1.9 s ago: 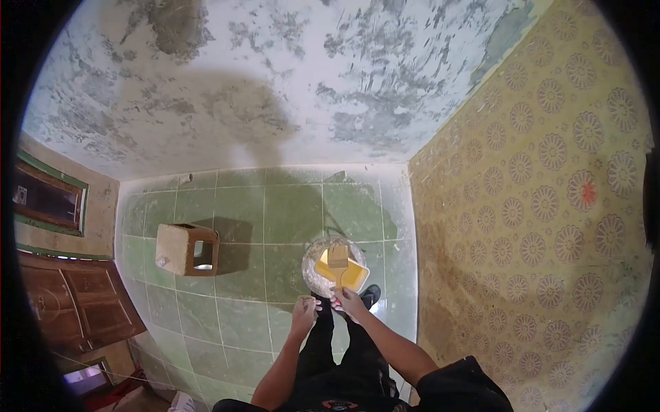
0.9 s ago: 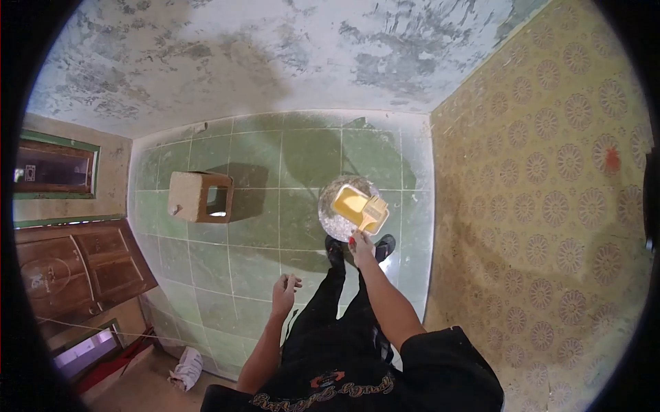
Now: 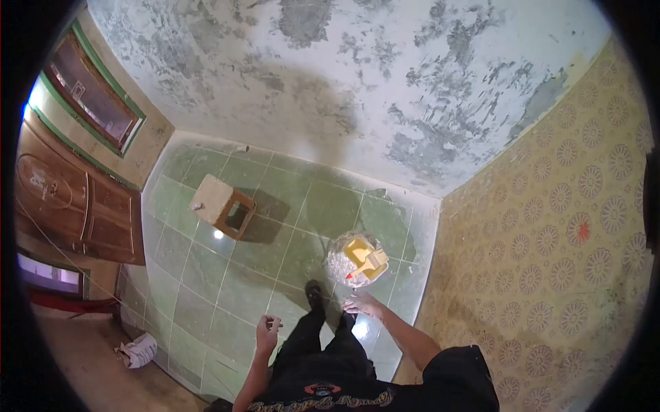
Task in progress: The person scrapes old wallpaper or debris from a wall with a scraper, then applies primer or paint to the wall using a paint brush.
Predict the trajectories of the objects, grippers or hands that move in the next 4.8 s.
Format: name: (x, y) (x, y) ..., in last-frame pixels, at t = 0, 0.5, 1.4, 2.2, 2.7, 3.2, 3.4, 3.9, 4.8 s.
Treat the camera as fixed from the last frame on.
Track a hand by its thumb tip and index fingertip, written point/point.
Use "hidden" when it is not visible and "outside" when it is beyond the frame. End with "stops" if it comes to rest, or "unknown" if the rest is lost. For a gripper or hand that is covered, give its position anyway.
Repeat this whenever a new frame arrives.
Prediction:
dusty piece of sandpaper: (197, 206) (197, 206) (197, 206) (198, 207) (185, 187) (187, 160) (198, 145) (211, 141) outside
left hand: (278, 319)/(276, 320) (206, 282)/(212, 287) (151, 225)/(157, 230) (174, 212)/(174, 212) (178, 188)/(181, 189) (184, 160)/(185, 161) (189, 141)/(190, 143) (200, 132)/(201, 138) (169, 101)/(172, 102)
right hand: (349, 295)/(344, 298) (278, 285)/(277, 288) (186, 187)/(187, 191) (199, 204)/(209, 200) (186, 186)/(188, 186) (182, 154)/(184, 157) (197, 143)/(199, 145) (215, 141)/(219, 143) outside

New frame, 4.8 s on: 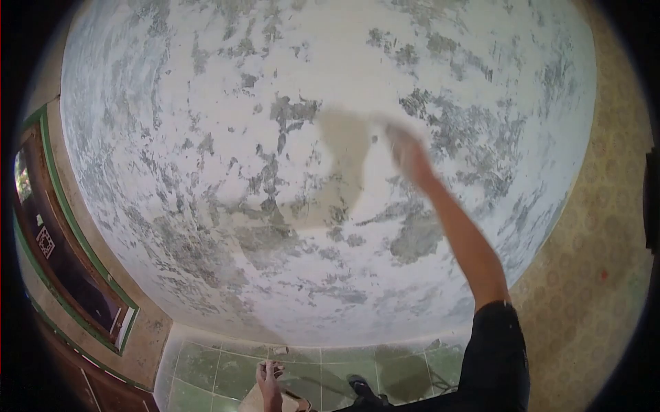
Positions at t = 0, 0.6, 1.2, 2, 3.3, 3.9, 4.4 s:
dusty piece of sandpaper: (390, 130) (365, 82) (357, 204) (381, 235) (338, 188) (327, 184) (305, 163)
left hand: (268, 362)/(273, 363) (319, 334)/(325, 335) (320, 275)/(323, 266) (375, 239)/(377, 241) (344, 280)/(347, 276) (383, 256)/(367, 234) (383, 254)/(366, 233)
right hand: (393, 140)/(389, 130) (370, 104)/(358, 87) (351, 210)/(346, 205) (385, 242)/(387, 235) (337, 192)/(329, 183) (333, 184)/(325, 182) (313, 164)/(302, 159)

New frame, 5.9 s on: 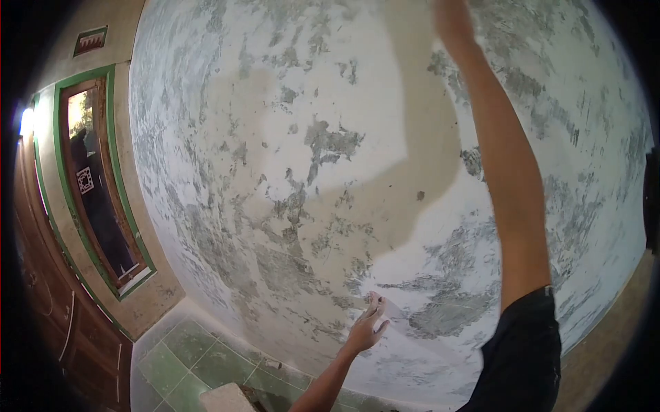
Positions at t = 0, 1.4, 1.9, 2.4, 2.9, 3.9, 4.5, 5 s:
dusty piece of sandpaper: hidden (278, 135) (372, 51) (390, 40) (311, 253) (353, 286) (362, 311) (374, 291)
right hand: (403, 10)/(404, 4) (284, 151)/(282, 141) (347, 78)/(341, 66) (361, 65)/(358, 54) (320, 256)/(312, 246) (367, 294)/(361, 288) (376, 315)/(363, 306) (377, 303)/(374, 287)

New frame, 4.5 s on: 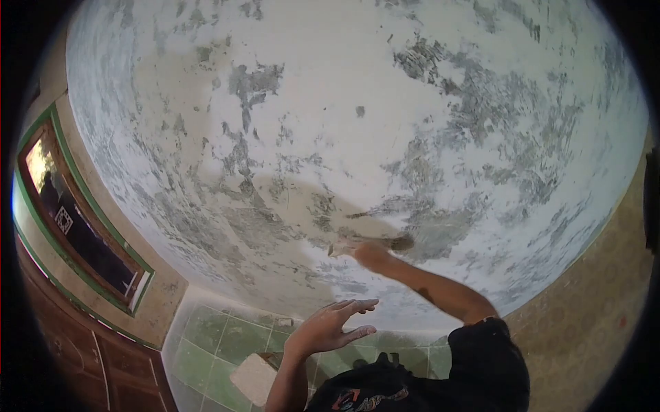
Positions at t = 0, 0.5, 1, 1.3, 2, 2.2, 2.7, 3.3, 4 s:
dusty piece of sandpaper: (339, 248) (343, 224) (384, 148) (380, 156) (425, 90) (364, 179) (354, 193) (371, 128) (373, 107)
left hand: (374, 331)/(375, 301) (381, 339)/(388, 311) (369, 353)/(377, 328) (364, 346)/(371, 324) (298, 133)/(309, 100) (306, 132)/(313, 98) (306, 129)/(310, 97) (297, 132)/(309, 98) (284, 137)/(291, 123)
right hand: (354, 250)/(339, 243) (350, 236)/(343, 220) (393, 174)/(385, 153) (400, 183)/(386, 164) (434, 126)/(425, 93) (381, 195)/(352, 179) (358, 205)/(353, 182) (379, 143)/(364, 126) (389, 132)/(377, 116)

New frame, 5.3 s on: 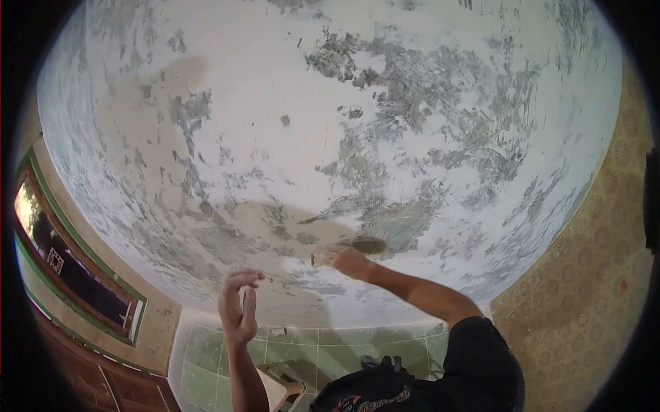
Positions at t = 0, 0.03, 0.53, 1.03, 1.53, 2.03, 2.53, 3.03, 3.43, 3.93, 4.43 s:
dusty piece of sandpaper: (322, 257) (321, 245) (325, 238) (293, 210) (268, 222) (244, 232) (276, 286) (222, 226) (160, 130) (202, 255) (213, 260)
left hand: (246, 286)/(250, 278) (248, 289)/(251, 280) (263, 295)/(268, 289) (245, 306)/(251, 301) (239, 324)/(244, 320) (218, 350)/(223, 346) (192, 341)/(198, 339) (205, 325)/(210, 323) (216, 330)/(221, 327) (195, 336)/(199, 333) (179, 334)/(184, 330)
right hand: (330, 253)/(319, 242) (333, 241)/(321, 231) (327, 238)/(317, 235) (303, 217)/(294, 204) (253, 123)/(237, 109) (262, 241)/(254, 239) (286, 286)/(285, 286) (235, 237)/(231, 234) (175, 164)/(170, 158) (211, 247)/(204, 248) (216, 261)/(215, 258)

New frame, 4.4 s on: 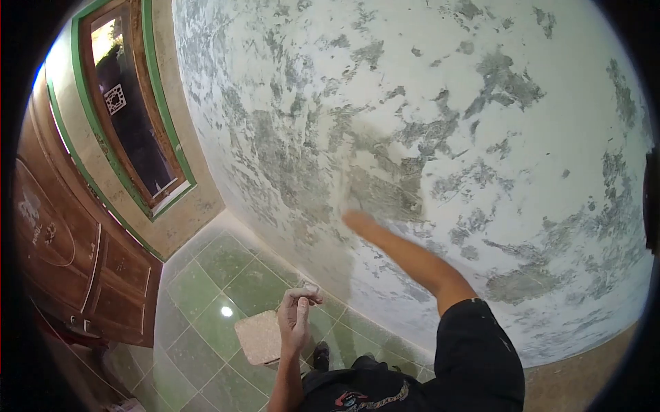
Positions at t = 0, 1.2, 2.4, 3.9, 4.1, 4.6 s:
dusty piece of sandpaper: (345, 209) (338, 134) (436, 34) hidden (324, 259) (364, 227)
left hand: (304, 298)/(311, 295) (292, 282)/(301, 281) (288, 277)/(296, 279) (323, 282)/(333, 282) (308, 283)/(302, 275) (351, 231)/(344, 227)
right hand: (350, 212)/(349, 208) (347, 155)/(343, 150) (432, 60)/(424, 46) (322, 192)/(325, 184) (331, 255)/(328, 257) (383, 224)/(379, 218)

